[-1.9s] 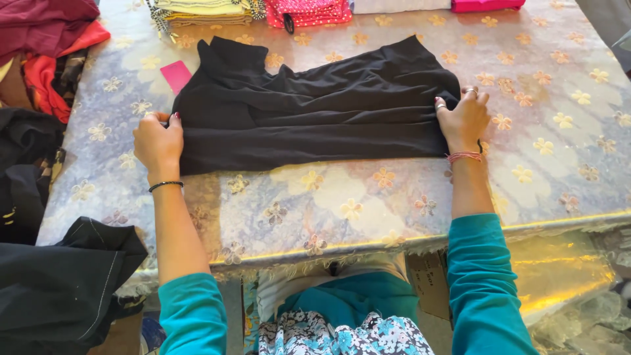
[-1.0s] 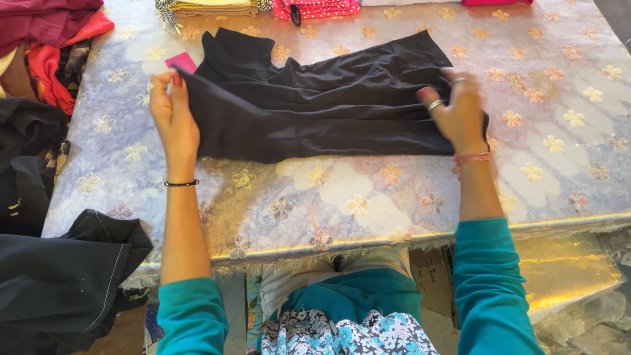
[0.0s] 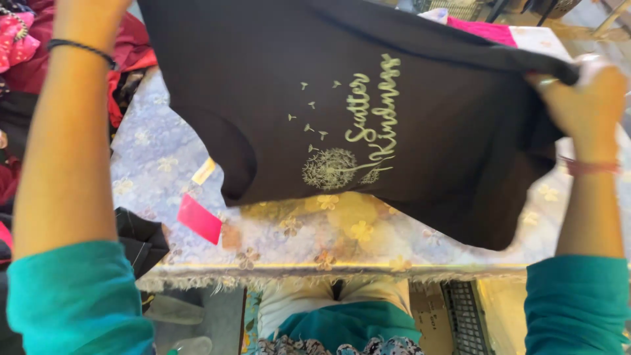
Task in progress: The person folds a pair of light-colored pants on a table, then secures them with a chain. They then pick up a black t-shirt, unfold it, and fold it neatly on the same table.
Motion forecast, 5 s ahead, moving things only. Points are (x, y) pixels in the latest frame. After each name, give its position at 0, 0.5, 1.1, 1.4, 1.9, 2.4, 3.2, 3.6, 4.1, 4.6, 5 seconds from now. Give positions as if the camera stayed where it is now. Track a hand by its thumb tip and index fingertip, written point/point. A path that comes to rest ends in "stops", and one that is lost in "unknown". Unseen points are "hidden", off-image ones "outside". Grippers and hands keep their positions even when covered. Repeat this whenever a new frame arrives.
black t-shirt: (365, 113) outside (358, 112) (362, 113) (361, 116) (358, 113) (352, 133) (353, 128) (356, 127) (359, 123) (360, 123)
right hand: (541, 84)/(560, 76) (603, 15)/outside (465, 182)/(471, 169) (466, 184)/(475, 169) (473, 185)/(476, 167) (488, 181)/(484, 163) (511, 150)/(506, 145) (478, 145)/(483, 153) (473, 145)/(484, 150) (491, 138)/(496, 138) (489, 139)/(494, 144)

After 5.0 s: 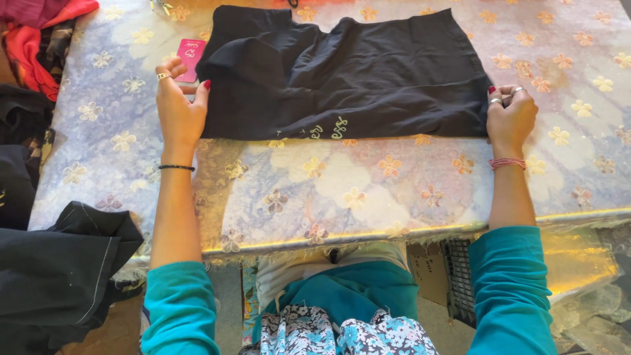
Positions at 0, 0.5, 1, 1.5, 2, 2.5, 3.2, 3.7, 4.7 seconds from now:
black t-shirt: (343, 81) (339, 80) (343, 68) (343, 89) (341, 94) (343, 93) (350, 122) (345, 131) (346, 128)
left hand: (204, 82)/(178, 61) (201, 101)/(189, 113) (141, 62)/(149, 76) (178, 122)/(180, 122) (190, 146)/(169, 160) (211, 137)/(186, 139) (195, 119)/(159, 110) (244, 32)/(196, 7) (176, 91)/(189, 69)
right hand: (494, 87)/(500, 92) (484, 100)/(490, 111) (527, 80)/(523, 90) (524, 99)/(518, 98) (500, 118)/(511, 139) (485, 118)/(507, 124) (513, 130)/(548, 127) (453, 57)/(466, 26) (497, 94)/(492, 85)

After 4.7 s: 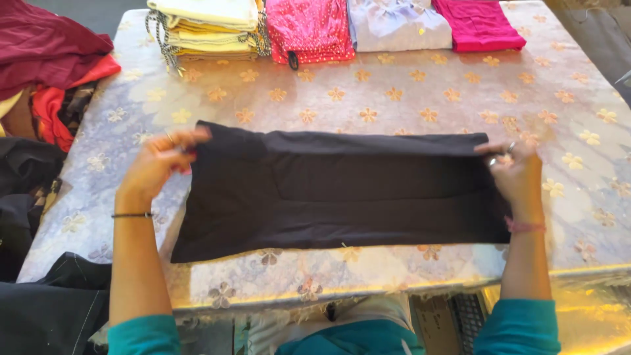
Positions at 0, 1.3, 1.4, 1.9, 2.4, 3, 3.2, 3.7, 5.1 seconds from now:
left hand: (188, 157)/(201, 138) (192, 162)/(209, 168) (200, 150)/(211, 157) (256, 168)/(237, 140) (252, 160)/(214, 127) (319, 179)/(301, 143) (290, 160)/(275, 138) (266, 235)/(264, 209) (212, 164)/(210, 158)
right hand: (487, 156)/(481, 148) (514, 173)/(495, 163) (518, 171)/(502, 164) (417, 171)/(427, 143) (438, 163)/(471, 139) (324, 179)/(325, 146) (327, 173)/(336, 141) (329, 173)/(335, 142) (472, 132)/(489, 133)

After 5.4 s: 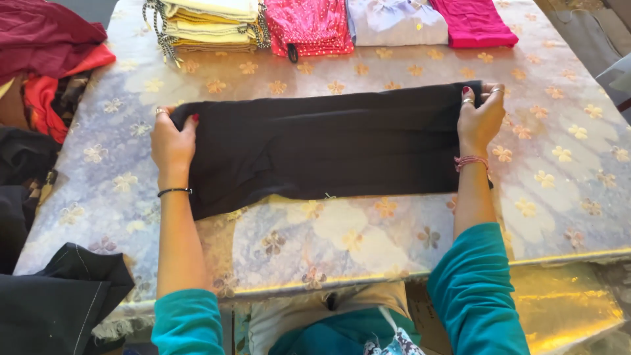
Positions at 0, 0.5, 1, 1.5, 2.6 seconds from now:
black t-shirt: (327, 146) (319, 148) (313, 148) (290, 148) (280, 150)
left hand: (195, 115)/(174, 113) (198, 161)/(189, 165) (223, 108)/(221, 108) (295, 140)/(311, 146) (391, 190)/(383, 144)
right hand: (467, 85)/(483, 89) (445, 133)/(470, 145) (436, 110)/(449, 108) (380, 111)/(383, 110) (391, 118)/(402, 113)

